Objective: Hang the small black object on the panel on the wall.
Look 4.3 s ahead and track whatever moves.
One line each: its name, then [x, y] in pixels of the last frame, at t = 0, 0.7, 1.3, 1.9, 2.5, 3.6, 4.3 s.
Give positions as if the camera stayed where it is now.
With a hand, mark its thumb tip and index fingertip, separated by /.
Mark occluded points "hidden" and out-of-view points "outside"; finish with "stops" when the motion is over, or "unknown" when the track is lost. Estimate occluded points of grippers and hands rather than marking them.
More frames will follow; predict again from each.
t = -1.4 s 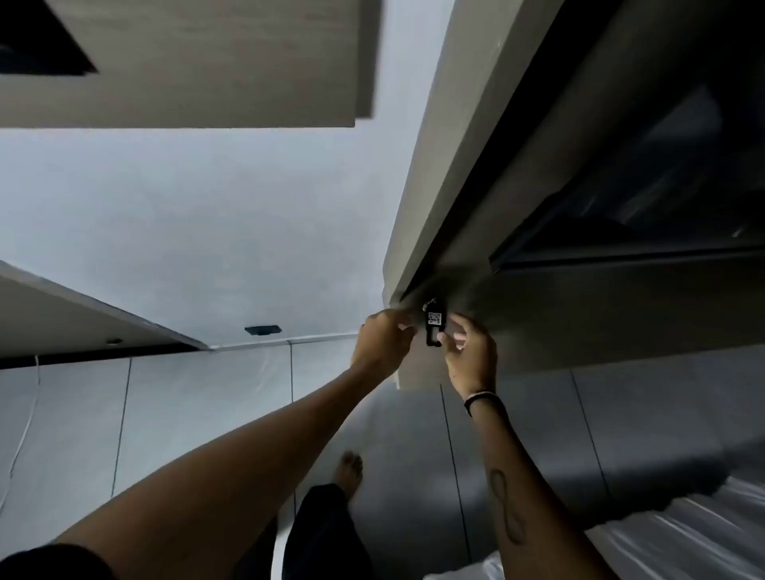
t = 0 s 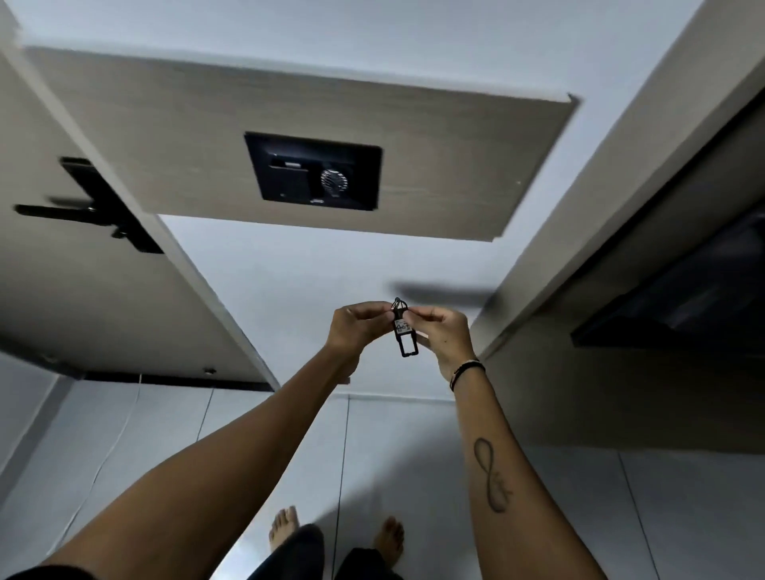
black key tag with white label: [404, 328] [290, 157] outside [260, 57] [274, 138] [277, 155] [276, 157]
left hand: [393, 321]/[397, 315] [268, 144]/[274, 134] outside [242, 44]/[237, 26] [256, 126]/[258, 115] [251, 143]/[254, 126] [187, 162]/[156, 56]
right hand: [406, 319]/[406, 316] [284, 149]/[298, 137] outside [272, 49]/[275, 25] [292, 135]/[292, 128] [311, 143]/[303, 144] [379, 169]/[403, 91]

